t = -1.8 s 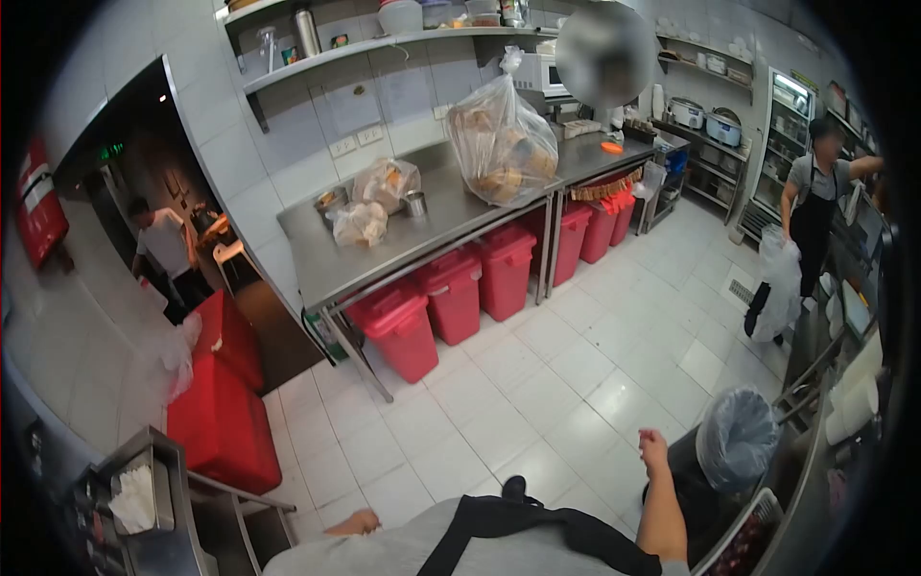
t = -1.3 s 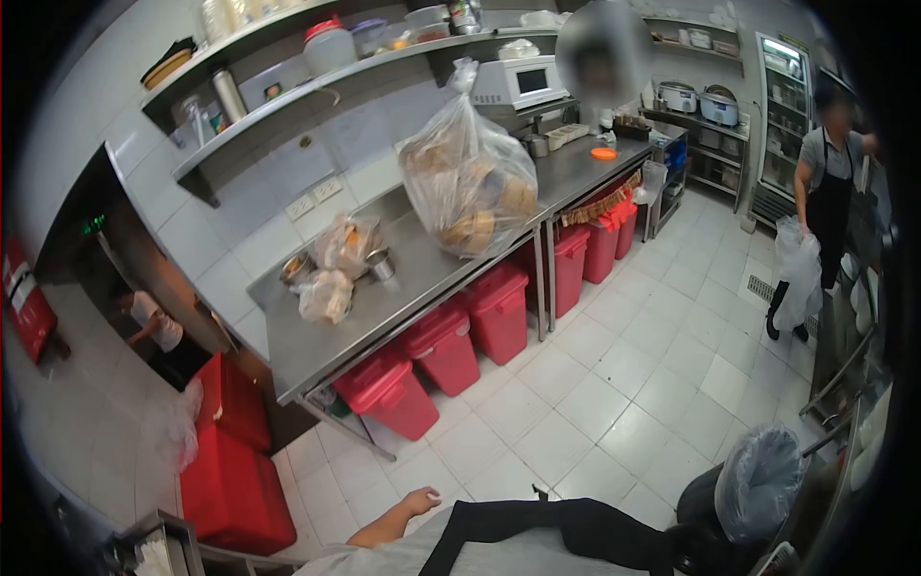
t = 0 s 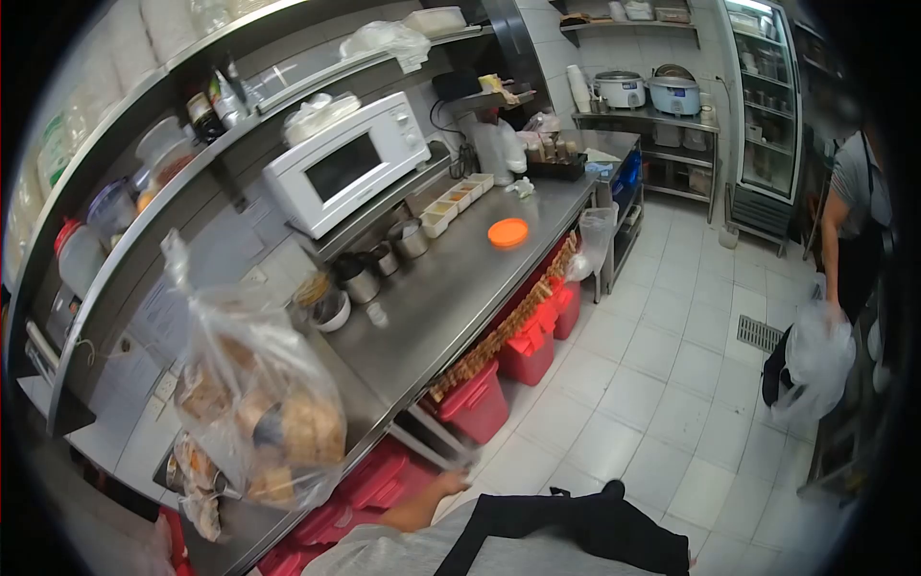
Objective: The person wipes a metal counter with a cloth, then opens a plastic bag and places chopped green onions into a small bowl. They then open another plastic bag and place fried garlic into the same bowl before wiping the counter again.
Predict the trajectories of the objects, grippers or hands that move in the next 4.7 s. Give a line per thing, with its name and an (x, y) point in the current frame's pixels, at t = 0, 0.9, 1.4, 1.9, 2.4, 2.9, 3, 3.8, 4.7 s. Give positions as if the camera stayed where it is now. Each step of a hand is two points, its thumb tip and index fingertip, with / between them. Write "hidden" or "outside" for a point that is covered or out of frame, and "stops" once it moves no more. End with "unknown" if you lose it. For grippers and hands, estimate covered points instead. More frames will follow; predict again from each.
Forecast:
light green cloth: (602, 156) (602, 156) (602, 156) (602, 156) (602, 156) (591, 153) (590, 153) (575, 142) (573, 155)
left hand: (470, 488)/(467, 472) (524, 380)/(528, 377) (597, 222)/(595, 219) (593, 182)/(591, 187) (610, 163)/(608, 164) (604, 161)/(599, 156) stops
right hand: (674, 551)/(681, 549) (691, 332)/(696, 330) (717, 311)/(720, 313) (666, 194)/(667, 190) (610, 151)/(603, 145) (599, 154)/(598, 154) (595, 153)/(596, 153) (574, 139)/(572, 142) (581, 149)/(575, 147)

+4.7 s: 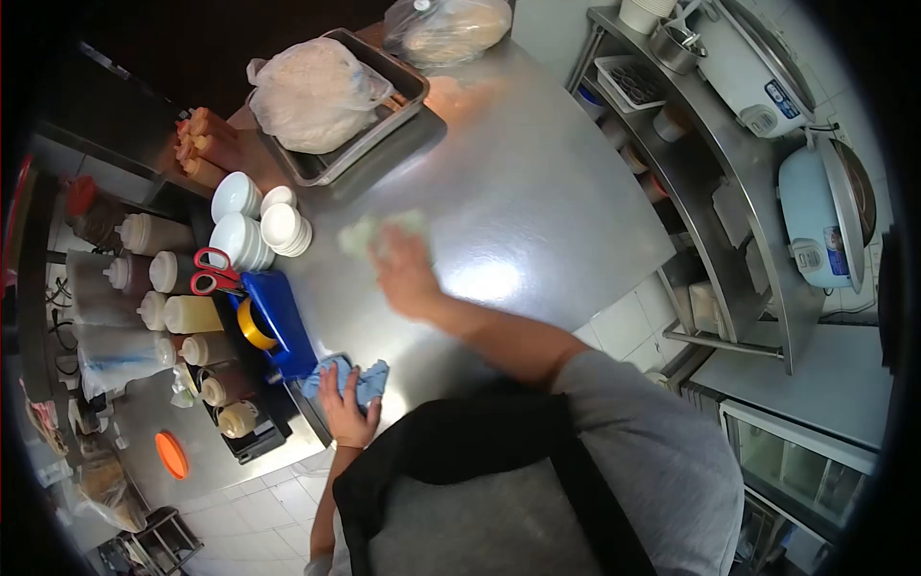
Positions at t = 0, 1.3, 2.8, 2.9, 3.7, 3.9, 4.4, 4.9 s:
light green cloth: (383, 233) (530, 305) (247, 151) (247, 151) (247, 151) (247, 151) hidden hidden
blue cloth: (348, 382) (346, 381) (392, 371) (397, 374) (489, 426) (463, 433) (346, 396) (361, 437)
left hand: (376, 399)/(356, 372) (378, 401)/(359, 376) (430, 372)/(403, 340) (433, 377)/(409, 346) (469, 480)/(473, 463) (394, 500)/(385, 486) (378, 533)/(366, 523) (404, 550)/(398, 548)
right hand: (397, 255)/(390, 228) (559, 337)/(544, 323) (398, 384)/(396, 385) (401, 384)/(401, 388) (494, 447)/(485, 425) (454, 455)/(444, 442) (354, 451)/(334, 441) (350, 482)/(333, 474)

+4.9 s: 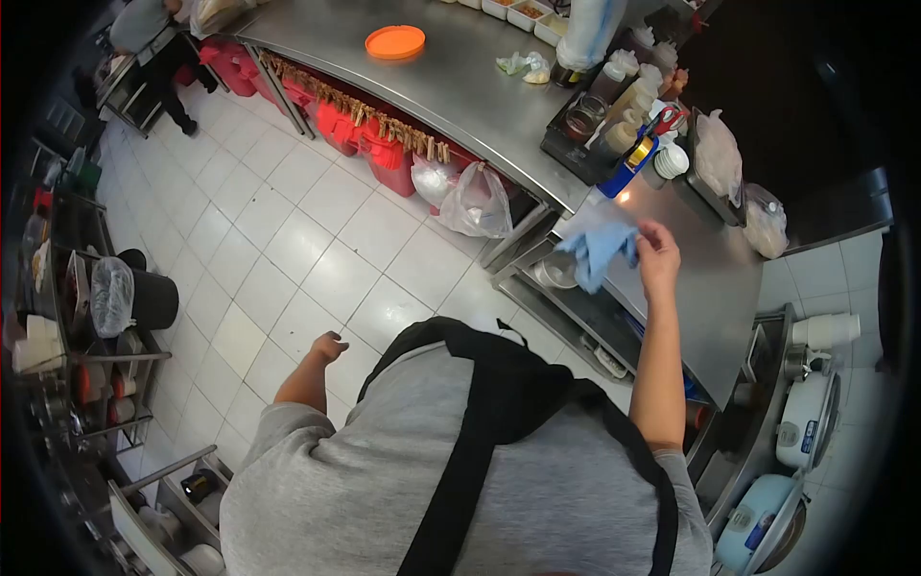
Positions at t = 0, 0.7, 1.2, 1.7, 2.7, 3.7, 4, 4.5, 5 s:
blue cloth: (599, 245) (600, 221) stops
small clear plastic bag of chopped green onions: (514, 65) (514, 65) (514, 65) (494, 54) (432, 34) (424, 44) (422, 48) (410, 48) (409, 56)
left hand: (351, 346)/(339, 338) (365, 351)/(367, 339) (267, 233)/(266, 226) (315, 73)/(320, 64) (431, 20)/(435, 17) (430, 22)/(432, 24) (427, 25)/(426, 28) (421, 34)/(418, 40) (418, 43)/(422, 44)
right hand: (639, 242)/(640, 226) (499, 345)/(500, 329) (496, 47)/(507, 47) (497, 52)/(498, 51) (430, 23)/(439, 24) (433, 23)/(443, 17) (432, 15)/(436, 7) (416, 25)/(417, 10) (414, 35)/(413, 19)

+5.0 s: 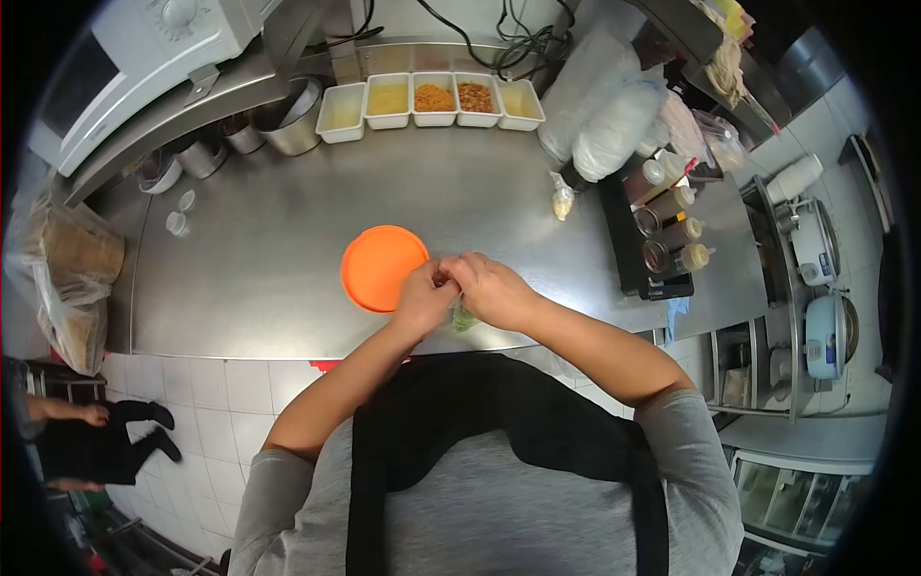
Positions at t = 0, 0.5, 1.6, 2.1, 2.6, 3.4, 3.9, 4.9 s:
small clear plastic bag of chopped green onions: (463, 308) (473, 302) (443, 316) (477, 330) (611, 276) (525, 253) (528, 256) (455, 254)
small white bowl: hidden hidden hidden hidden (754, 204) (680, 177) (683, 180) (501, 213)
left hand: (454, 280)/(458, 276) (472, 268)/(472, 274) (427, 289)/(427, 292) (465, 296)/(463, 297) (606, 280)/(607, 265) (535, 269)/(537, 264) (543, 251)/(534, 255) (456, 252)/(449, 249)
right hand: (465, 289)/(448, 267) (480, 278)/(472, 255) (447, 294)/(446, 285) (486, 319)/(493, 309) (639, 275)/(643, 264) (677, 192)/(675, 182) (681, 187)/(687, 186) (505, 229)/(501, 214)

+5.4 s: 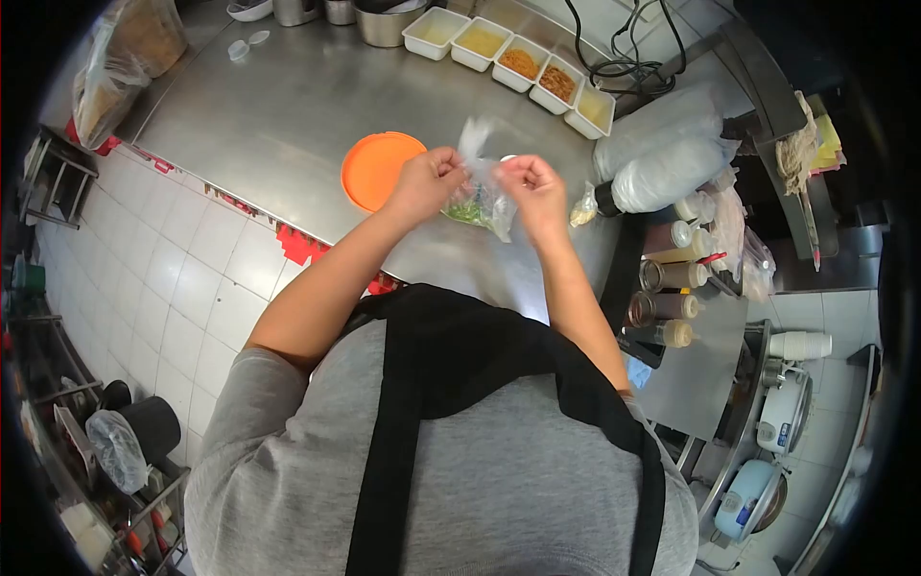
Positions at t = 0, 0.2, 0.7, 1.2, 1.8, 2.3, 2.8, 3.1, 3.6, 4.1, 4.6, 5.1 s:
small clear plastic bag of chopped green onions: (478, 194) (492, 194) (494, 193) (510, 190) (523, 190) (524, 201) (535, 174) (548, 177) (552, 167) (552, 175) (543, 161) (539, 157)
left hand: (468, 172)/(468, 175) (472, 184)/(472, 183) (484, 166)/(485, 165) (498, 170)/(503, 169) (502, 175)/(501, 162) (501, 182)/(516, 166) (520, 200)/(525, 167) (529, 197)/(533, 171) (535, 179)/(548, 170) (533, 179)/(543, 167) (502, 164)/(510, 150) (508, 174)/(513, 156)
right hand: (501, 173)/(501, 161) (517, 169)/(516, 164) (546, 186)/(548, 186) (550, 193)/(550, 184) (543, 193)/(549, 181) (553, 169)/(548, 160) (569, 163)/(573, 164) (591, 164)/(591, 163) (584, 181)/(578, 177) (580, 179)/(570, 177) (576, 164)/(570, 166) (576, 179)/(574, 159)

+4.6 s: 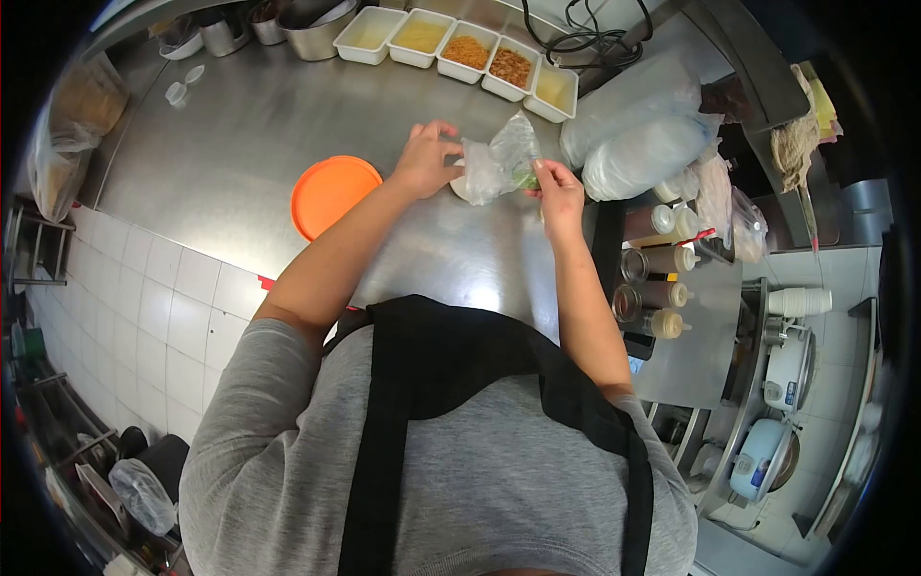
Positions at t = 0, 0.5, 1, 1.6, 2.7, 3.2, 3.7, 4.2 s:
small clear plastic bag of chopped green onions: (501, 163) (496, 158) (498, 156) (490, 153) (491, 158) (479, 163) (489, 163) (475, 162)
right hand: (537, 161)/(531, 163) (539, 178)/(534, 155) (542, 171)/(542, 162) (527, 158)/(527, 152) (515, 172)/(518, 158) (501, 171)/(505, 147) (504, 173)/(504, 156) (495, 168)/(497, 150)

